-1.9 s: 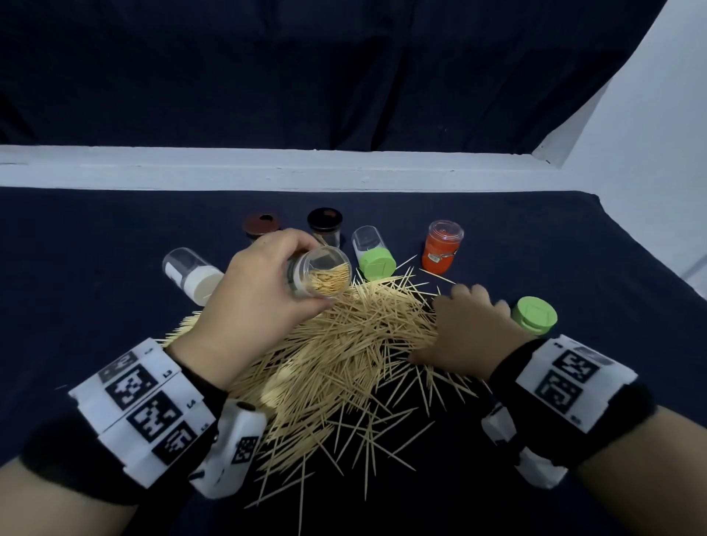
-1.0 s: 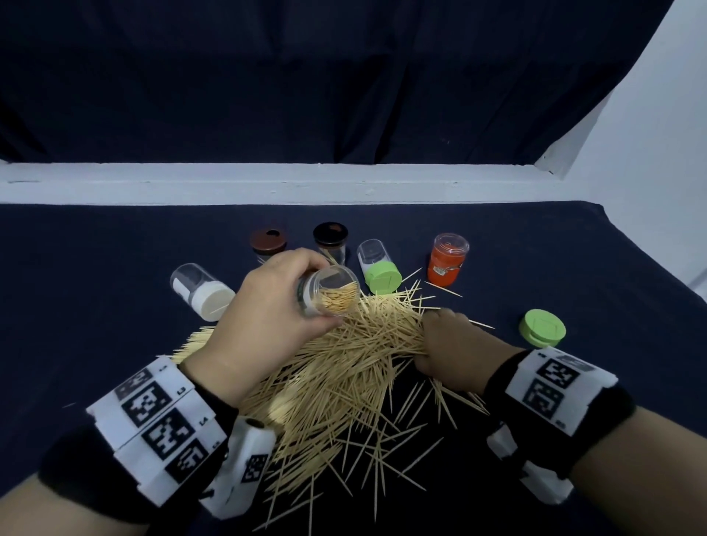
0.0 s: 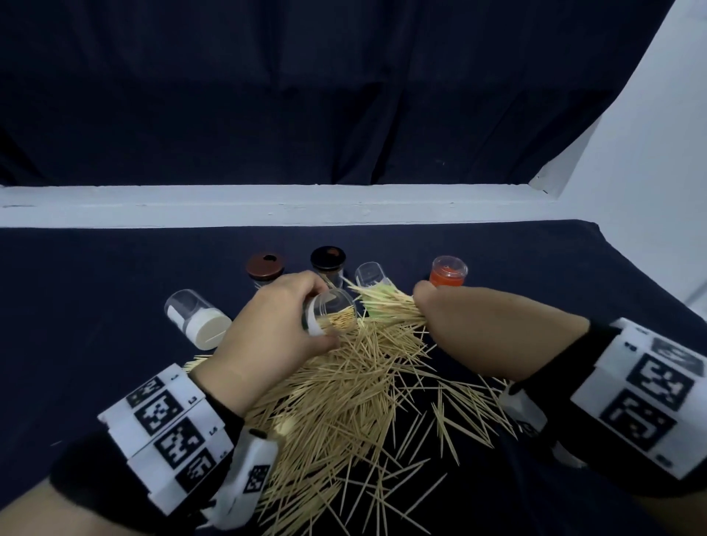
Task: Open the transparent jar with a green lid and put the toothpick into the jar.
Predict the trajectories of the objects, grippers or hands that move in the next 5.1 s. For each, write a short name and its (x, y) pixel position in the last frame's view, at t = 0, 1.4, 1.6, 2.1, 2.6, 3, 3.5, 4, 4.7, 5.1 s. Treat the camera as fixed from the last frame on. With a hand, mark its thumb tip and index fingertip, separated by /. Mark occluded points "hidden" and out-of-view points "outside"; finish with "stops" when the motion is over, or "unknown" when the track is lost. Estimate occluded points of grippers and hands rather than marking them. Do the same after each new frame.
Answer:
transparent toothpick jar with label: (329, 313) (333, 315) (331, 312) (333, 313) (328, 307) (334, 307) (327, 301) (334, 300) (336, 307) (333, 296)
bunch of toothpicks: (391, 305) (366, 299) (363, 298) (360, 294) (356, 296) (357, 300) (350, 290) (350, 292) (353, 302) (354, 292)
left hand: (348, 342)/(333, 300) (367, 345)/(350, 304) (369, 339)/(349, 299) (368, 336)/(349, 303) (364, 329)/(345, 287) (370, 334)/(351, 289) (365, 323)/(340, 278) (361, 328)/(345, 285) (371, 330)/(352, 285) (372, 320)/(342, 272)
right hand: (440, 312)/(437, 316) (369, 303)/(361, 294) (384, 285)/(356, 283) (339, 313)/(327, 258) (357, 263)/(350, 236) (354, 267)/(347, 255) (354, 260)/(347, 235) (368, 285)/(357, 274) (350, 278)/(346, 269) (358, 270)/(345, 261)

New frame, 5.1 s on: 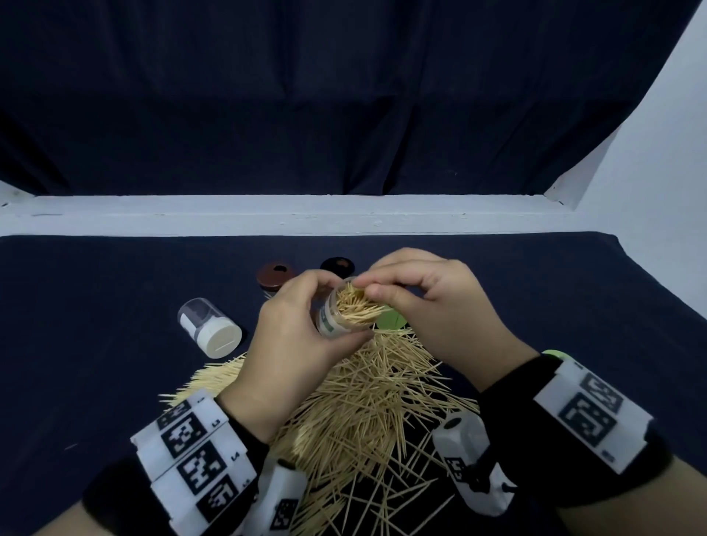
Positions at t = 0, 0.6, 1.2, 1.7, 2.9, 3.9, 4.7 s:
transparent toothpick jar with label: (340, 311) (340, 308) (354, 309) (353, 306) (349, 298) (356, 293) (355, 292)
left hand: (379, 335)/(349, 287) (377, 335)/(354, 287) (380, 337)/(363, 289) (378, 336)/(359, 282) (371, 323)/(354, 275) (370, 316)/(359, 268) (367, 315)/(352, 264)
right hand: (365, 286)/(352, 277) (360, 326)/(356, 306) (372, 305)/(371, 279) (398, 273)/(389, 262) (366, 307)/(362, 300) (361, 306)/(367, 261) (366, 290)/(371, 259)

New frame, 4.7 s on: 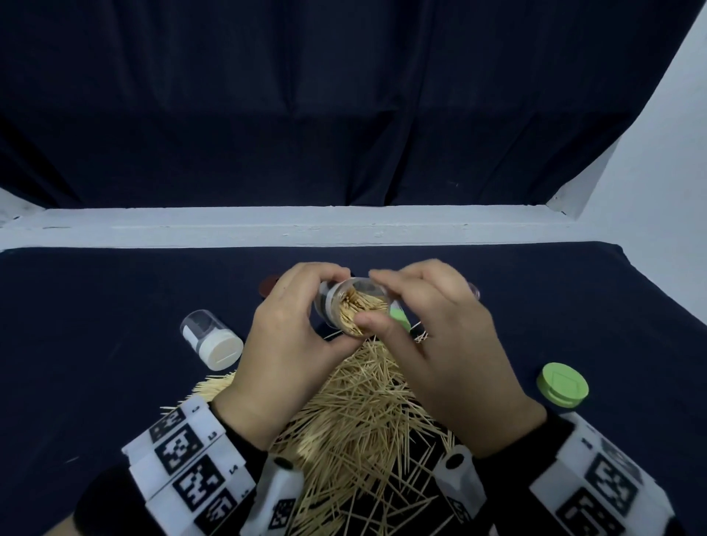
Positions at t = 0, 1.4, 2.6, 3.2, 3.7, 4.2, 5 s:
transparent toothpick jar with label: (353, 306) (354, 309) (350, 305) (349, 309) (354, 312) (370, 332) (369, 334)
left hand: (366, 329)/(351, 278) (384, 335)/(366, 283) (377, 329)/(353, 276) (371, 335)/(356, 283) (381, 338)/(361, 285) (395, 364)/(380, 315) (392, 367)/(375, 314)
right hand: (363, 306)/(369, 274) (374, 317)/(361, 303) (366, 315)/(356, 310) (357, 314)/(351, 319) (370, 318)/(365, 324) (510, 411)/(511, 393) (452, 461)/(472, 403)

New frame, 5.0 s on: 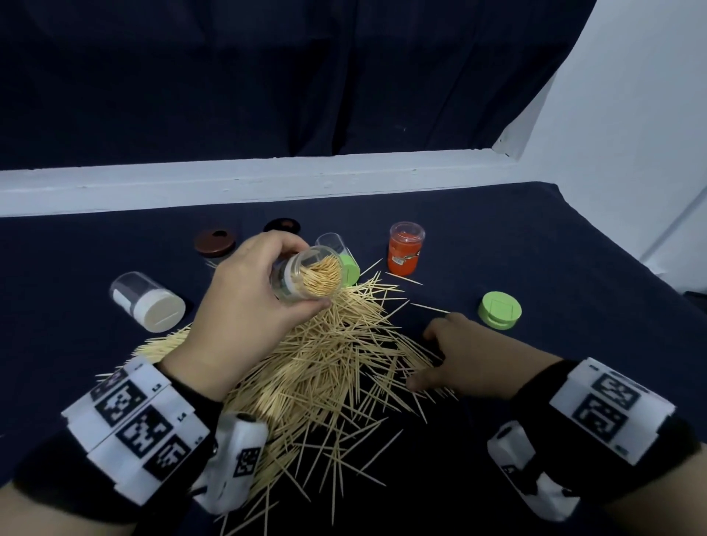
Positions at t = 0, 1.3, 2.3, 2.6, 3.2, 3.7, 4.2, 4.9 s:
transparent toothpick jar with label: (308, 274) (314, 280) (317, 284) (314, 281) (303, 281) (298, 268) (304, 267) (298, 262)
bunch of toothpicks: (418, 362) (399, 353) (340, 282) (330, 272) (318, 272) (316, 254) (315, 257) hidden
left hand: (334, 304)/(313, 253) (337, 308)/(318, 259) (337, 309)/(325, 266) (337, 308)/(327, 263) (338, 310)/(319, 260) (331, 297)/(308, 246) (331, 299)/(311, 246) (324, 295)/(306, 242)
right hand: (398, 385)/(418, 334) (424, 366)/(421, 361) (377, 289)/(354, 280) (352, 276)/(339, 265) (311, 262)/(302, 255) (320, 255)/(322, 226) (320, 237)/(312, 228) (315, 258)/(319, 244)

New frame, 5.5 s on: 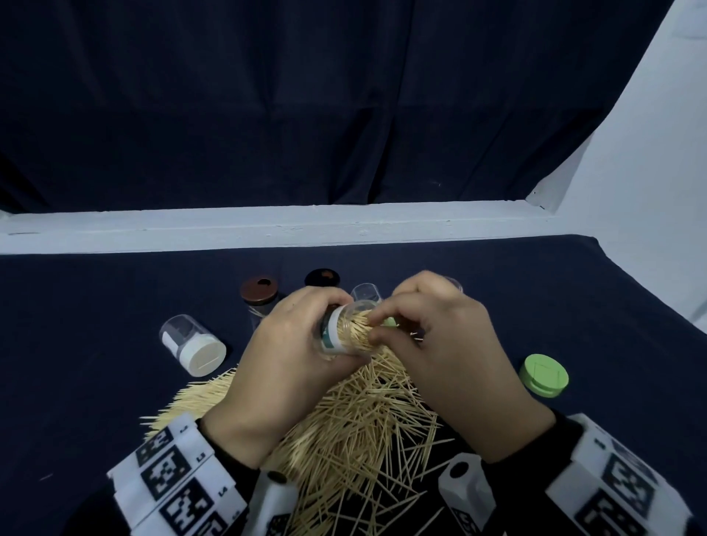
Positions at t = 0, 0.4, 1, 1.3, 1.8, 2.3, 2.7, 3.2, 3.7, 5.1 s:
transparent toothpick jar with label: (347, 328) (347, 328) (343, 322) (341, 317) (342, 317) (342, 322) (277, 320) (237, 345) (186, 362) (200, 370)
left hand: (371, 360)/(357, 307) (374, 361)/(358, 307) (371, 355)/(352, 300) (371, 338)/(353, 293) (363, 345)/(349, 293) (364, 354)/(347, 299) (302, 355)/(281, 299) (264, 381)/(238, 324) (221, 395)/(189, 339) (229, 399)/(199, 348)
right hand: (368, 329)/(363, 324) (375, 325)/(354, 319) (372, 309)/(365, 304) (350, 324)/(340, 307) (374, 323)/(358, 315) (403, 304)/(383, 292) (471, 408)/(502, 402) (454, 414)/(467, 414) (420, 399)/(435, 400) (294, 411)/(277, 402)

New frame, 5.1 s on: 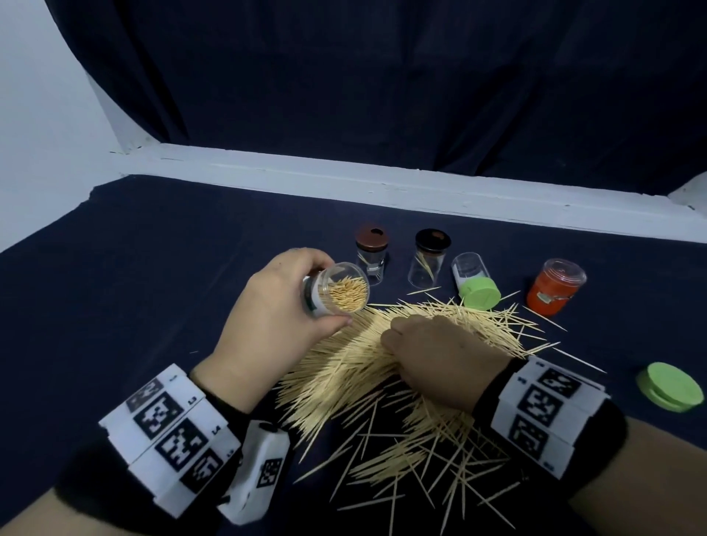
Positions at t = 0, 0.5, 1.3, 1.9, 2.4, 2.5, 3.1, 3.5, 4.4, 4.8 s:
transparent toothpick jar with label: (336, 291) (334, 291) (335, 294) (344, 285) (353, 289) (357, 293) (357, 289) (359, 284) (360, 279) (364, 274)
bunch of toothpicks: hidden hidden (396, 320) (402, 293) (383, 289) (380, 290) (392, 275) (388, 267) stops
left hand: (356, 322)/(338, 272) (353, 324)/(334, 275) (357, 326)/(337, 280) (358, 316)/(346, 272) (371, 318)/(365, 274) (378, 321)/(370, 278) (381, 319)/(368, 274) (388, 315)/(368, 272) (388, 308)/(374, 263) (391, 305)/(373, 257)
right hand: (398, 352)/(380, 341) (427, 392)/(396, 325) (415, 340)/(408, 328) (423, 296)/(418, 287) (420, 288)/(402, 281) (411, 280)/(395, 278) (384, 286)/(379, 263) (391, 275)/(387, 249) (387, 262)/(377, 261) (397, 273)/(391, 259)

